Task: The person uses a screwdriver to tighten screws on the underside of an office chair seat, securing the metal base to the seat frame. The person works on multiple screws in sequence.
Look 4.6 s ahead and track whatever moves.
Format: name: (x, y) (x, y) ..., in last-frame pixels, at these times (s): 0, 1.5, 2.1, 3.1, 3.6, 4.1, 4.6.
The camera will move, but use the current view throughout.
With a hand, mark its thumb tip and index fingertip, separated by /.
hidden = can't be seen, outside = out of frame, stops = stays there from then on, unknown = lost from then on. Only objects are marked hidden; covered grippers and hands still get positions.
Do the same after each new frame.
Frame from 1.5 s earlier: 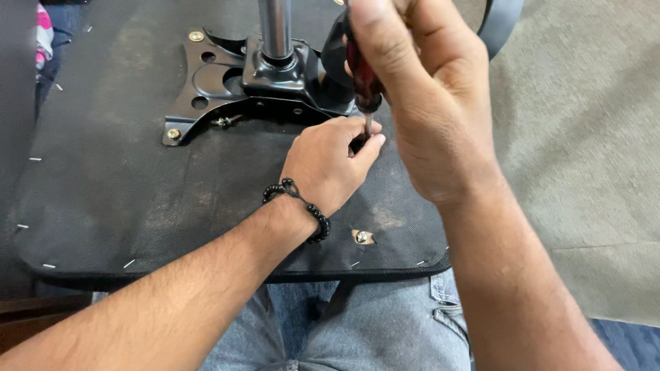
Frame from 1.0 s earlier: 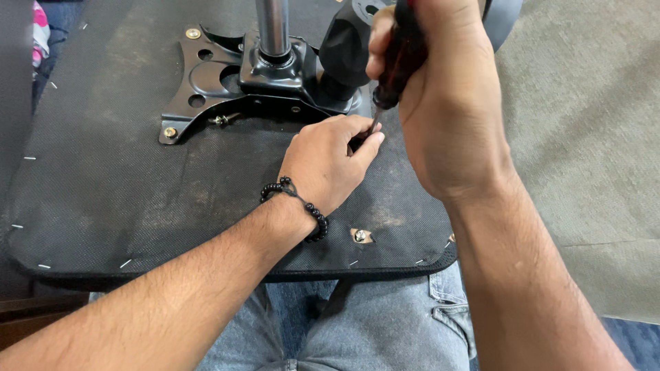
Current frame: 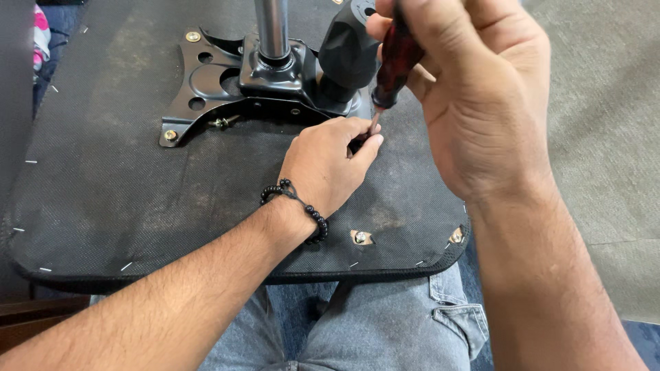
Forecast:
red and black screwdriver: (393, 70) (424, 74) (410, 74) (426, 73) (416, 71) (431, 73) (418, 75)
right hand: (437, 1)/(413, 3) (484, 9)/(456, 15) (478, 17)/(455, 15) (490, 3)/(465, 6) (490, 8)/(455, 12) outside/(471, 29) (477, 14)/(463, 19)

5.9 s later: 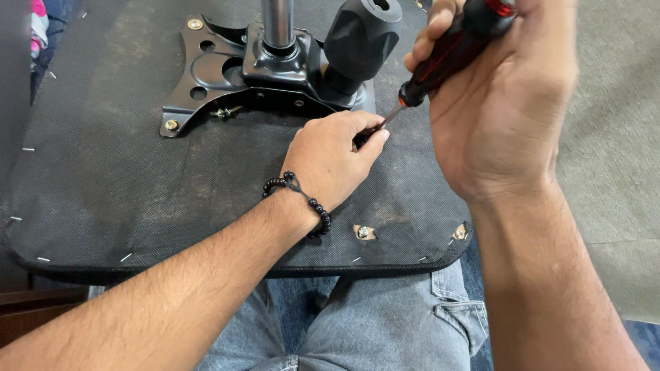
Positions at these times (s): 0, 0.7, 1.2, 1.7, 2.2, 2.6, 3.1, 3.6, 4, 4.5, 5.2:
red and black screwdriver: (434, 70) (438, 73) (429, 65) (436, 81) (421, 69) (423, 92) (407, 71) (428, 89) (452, 85) (423, 67) (432, 70)
right hand: (528, 7)/(464, 41) outside/(441, 14) outside/(443, 15) (446, 7)/(446, 31) outside/(447, 24) (424, 13)/(429, 43) outside/(427, 21) (417, 21)/(416, 60) (485, 6)/(454, 34) (494, 8)/(424, 28) outside

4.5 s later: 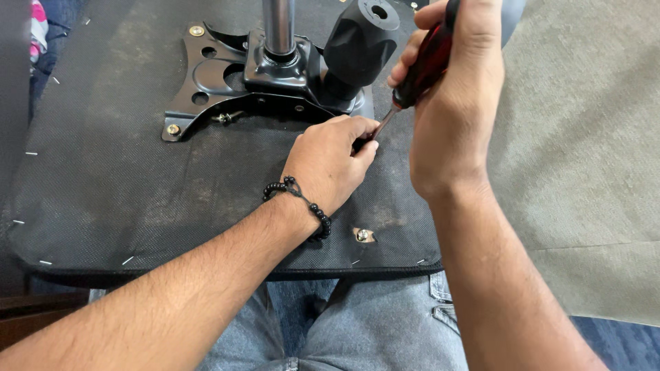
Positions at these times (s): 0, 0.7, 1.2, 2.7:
red and black screwdriver: (421, 72) (430, 76) (416, 74) (446, 84)
right hand: (489, 16)/(421, 34) outside (448, 33)/(455, 1) outside/(464, 95)

